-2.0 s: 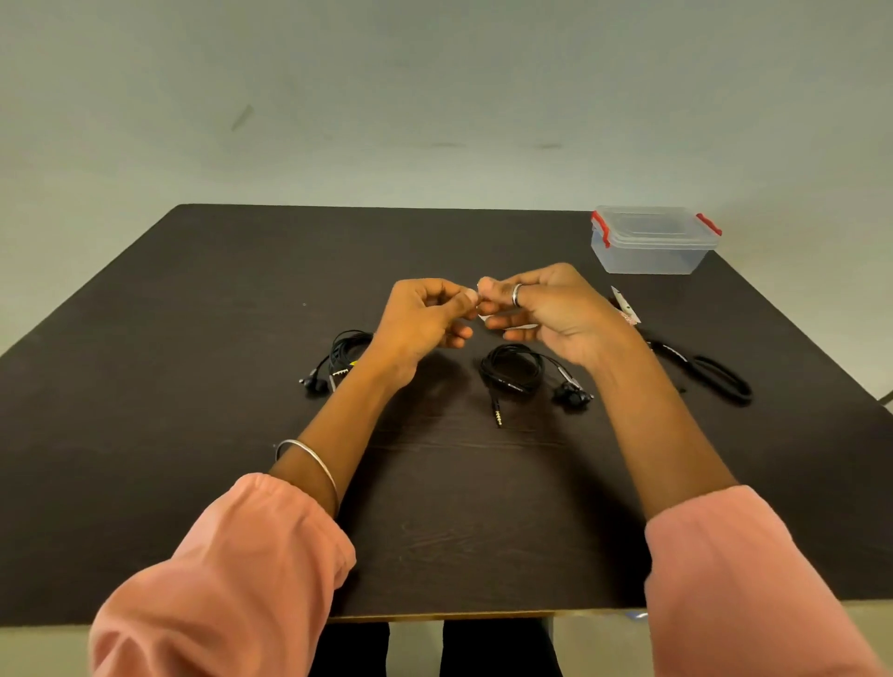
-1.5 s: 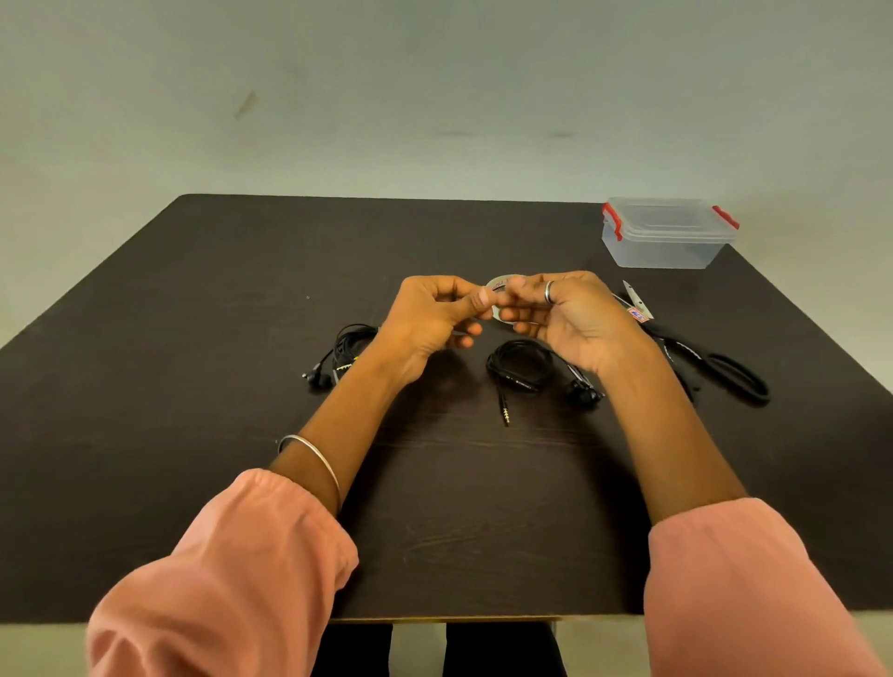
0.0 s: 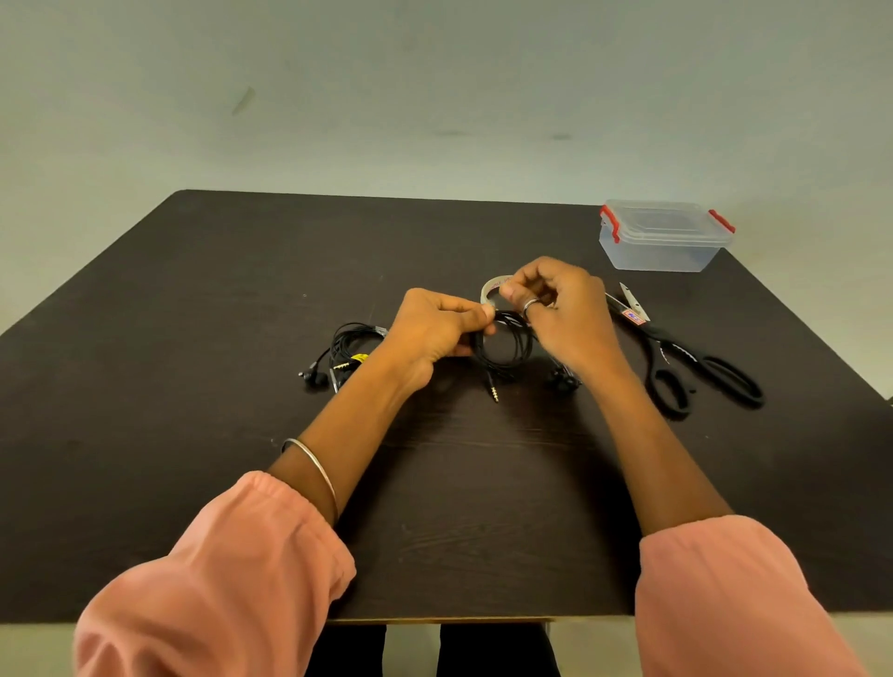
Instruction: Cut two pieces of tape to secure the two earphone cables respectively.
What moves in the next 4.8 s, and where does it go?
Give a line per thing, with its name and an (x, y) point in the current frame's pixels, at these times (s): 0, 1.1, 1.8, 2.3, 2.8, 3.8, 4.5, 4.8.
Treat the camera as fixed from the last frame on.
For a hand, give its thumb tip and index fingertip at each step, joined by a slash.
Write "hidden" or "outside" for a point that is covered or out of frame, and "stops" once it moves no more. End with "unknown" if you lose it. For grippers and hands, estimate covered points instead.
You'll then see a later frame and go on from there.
black coiled earphones: (508, 346) (507, 352) (512, 354) (510, 352) (511, 345) (517, 329) (517, 334) (511, 334)
left hand: (493, 311)/(493, 316) (494, 313)/(482, 311) (499, 311)/(486, 316) (497, 308)/(490, 312) (494, 308)/(485, 300) (497, 300)/(501, 289) (498, 305)/(508, 328) (494, 303)/(503, 316)
right hand: (506, 287)/(510, 289) (499, 309)/(494, 309) (505, 320)/(498, 314) (504, 342)/(495, 314) (510, 313)/(500, 306) (516, 315)/(511, 261) (506, 324)/(506, 285) (497, 313)/(497, 291)

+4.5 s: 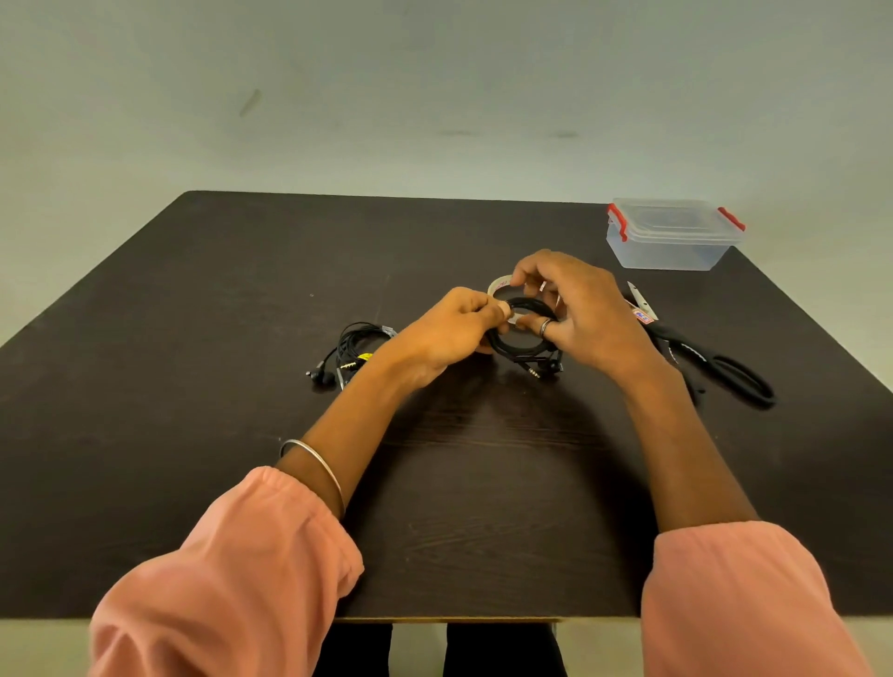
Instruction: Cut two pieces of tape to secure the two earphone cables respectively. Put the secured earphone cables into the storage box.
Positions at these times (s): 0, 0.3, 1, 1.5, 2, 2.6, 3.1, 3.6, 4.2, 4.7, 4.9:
black coiled earphones: (525, 334) (518, 334) (524, 337) (520, 332) (522, 346) (487, 383) stops
roll of clear tape: (518, 299) (518, 299) (518, 299) (518, 299) (518, 299) (518, 299) (533, 309) (595, 323) stops
clear plastic box with red latches: (673, 241) (673, 241) (673, 241) (673, 241) (673, 241) (673, 241) (673, 241) (673, 241) (673, 241) (601, 229) (509, 235)
clear plastic lid: (674, 218) (674, 218) (674, 218) (674, 218) (674, 218) (674, 218) (674, 218) (674, 218) (675, 215) (602, 198) (509, 203)
small piece of clear tape: (511, 315) (502, 309) (507, 307) (508, 299) (511, 315) (492, 337) (479, 354) stops
left hand: (505, 304)/(515, 328) (501, 303)/(510, 316) (506, 303)/(512, 307) (503, 306)/(506, 308) (506, 312)/(492, 299) (480, 357)/(474, 350) (471, 301)/(468, 304) (504, 268)/(505, 278) (622, 230)/(615, 225) (550, 193)/(536, 203) (452, 195)/(446, 199)
right hand: (513, 324)/(513, 284) (504, 313)/(504, 291) (518, 297)/(517, 294) (531, 267)/(530, 263) (510, 304)/(502, 300) (509, 326)/(511, 327) (554, 330)/(541, 307) (632, 281)/(626, 278) (695, 219)/(727, 221) (650, 210)/(667, 206) (569, 204)/(578, 204)

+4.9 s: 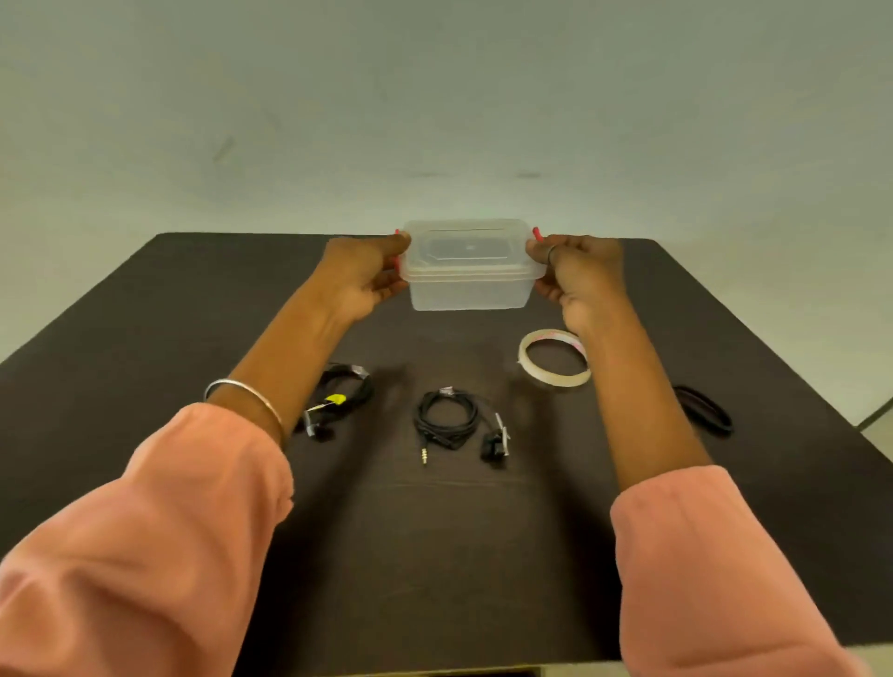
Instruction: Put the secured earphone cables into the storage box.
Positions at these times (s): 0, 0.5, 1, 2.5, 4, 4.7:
black coiled earphones: (453, 420) (453, 420) (453, 420) (453, 420) (451, 373) (475, 266)
black coiled earphones with yellow tag: (336, 395) (336, 395) (336, 395) (336, 395) (319, 346) (381, 293)
clear plastic box with red latches: (470, 276) (383, 331) (388, 323) stops
clear plastic lid: (469, 246) (383, 304) (386, 303) (492, 295) (446, 304) (446, 304)
left hand: (415, 239)/(409, 243) (319, 301)/(327, 306) (300, 311)/(300, 300) (345, 361)/(318, 284) (316, 315)/(315, 309) (373, 266)/(369, 265)
right hand: (527, 246)/(535, 245) (447, 299)/(447, 300) (470, 292)/(468, 306) (513, 286)/(533, 294) (449, 344)/(442, 328) (482, 239)/(480, 221)

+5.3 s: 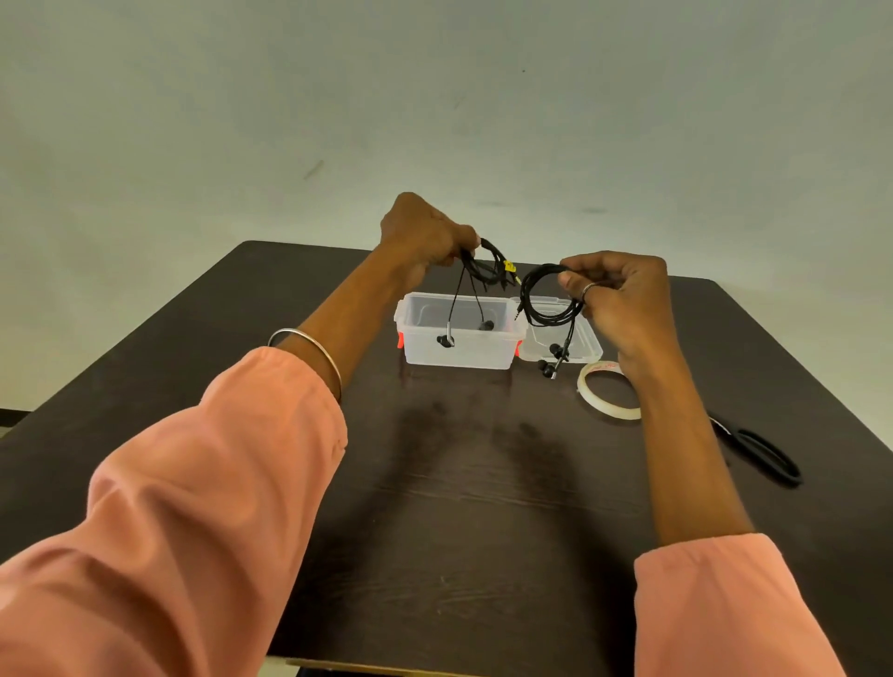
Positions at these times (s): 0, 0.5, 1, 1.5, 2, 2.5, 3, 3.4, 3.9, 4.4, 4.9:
black coiled earphones: (551, 302) (551, 305) (551, 304) (541, 307) (533, 300) (462, 264) (477, 332) (470, 351) (470, 351) (470, 351) hidden
black coiled earphones with yellow tag: (484, 269) (473, 293) (468, 321) (456, 299) (433, 336) (430, 345) (430, 345) (430, 345) (430, 345) (430, 345) hidden
clear plastic lid: (560, 331) (560, 331) (560, 331) (560, 331) (560, 331) (560, 331) (560, 331) (560, 331) (551, 327) (530, 257) (442, 318)
left hand: (476, 243)/(462, 243) (462, 271)/(458, 271) (463, 292)/(464, 296) (445, 286)/(440, 289) (414, 314)/(408, 302) (421, 310)/(406, 307) (418, 314)/(415, 307) (416, 312)/(407, 297) (448, 277)/(450, 271) (435, 209)/(439, 240) (398, 308)/(394, 300)
right hand: (562, 275)/(563, 261) (563, 276)/(564, 264) (565, 276)/(566, 260) (556, 282)/(556, 268) (549, 275)/(550, 261) (476, 263)/(489, 246) (484, 318)/(494, 313) (492, 325)/(501, 316) (574, 336)/(599, 324) (569, 237)/(561, 223) (473, 354)/(465, 335)

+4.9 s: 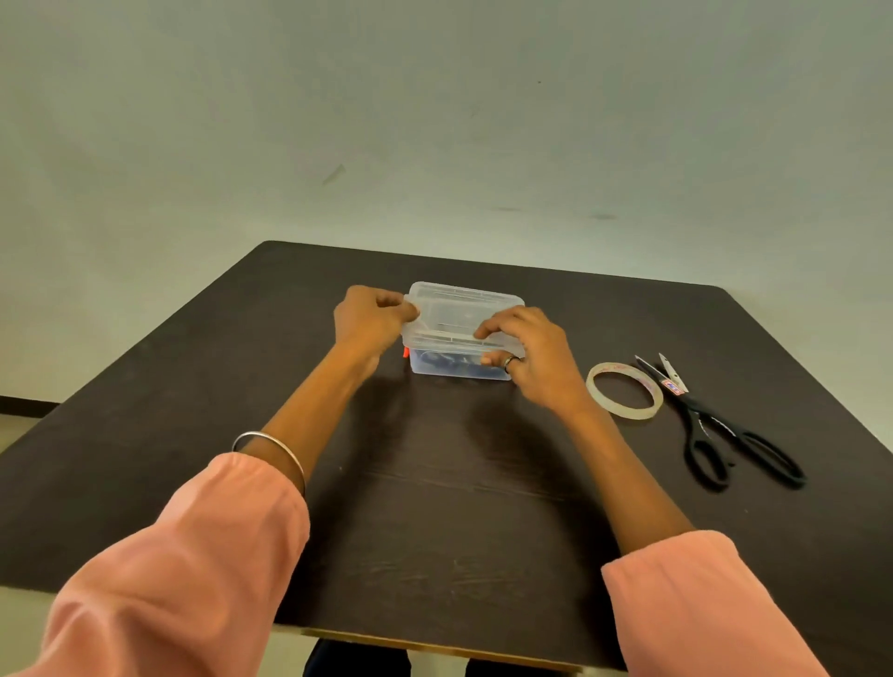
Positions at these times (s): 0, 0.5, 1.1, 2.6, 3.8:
roll of clear tape: (624, 391) (624, 391) (624, 391) (624, 391) (643, 394)
clear plastic box with red latches: (463, 343) (463, 343) (464, 348) (598, 297) (720, 328)
clear plastic lid: (463, 314) (463, 324) (463, 324) (607, 269) (723, 305)
left hand: (415, 307)/(411, 299) (415, 321)/(409, 314) (413, 320)/(406, 326) (532, 256)/(553, 277) (642, 427)/(618, 342)
right hand: (486, 353)/(479, 335) (497, 334)/(497, 320) (507, 328)/(517, 341) (656, 282)/(648, 287) (669, 405)/(702, 394)

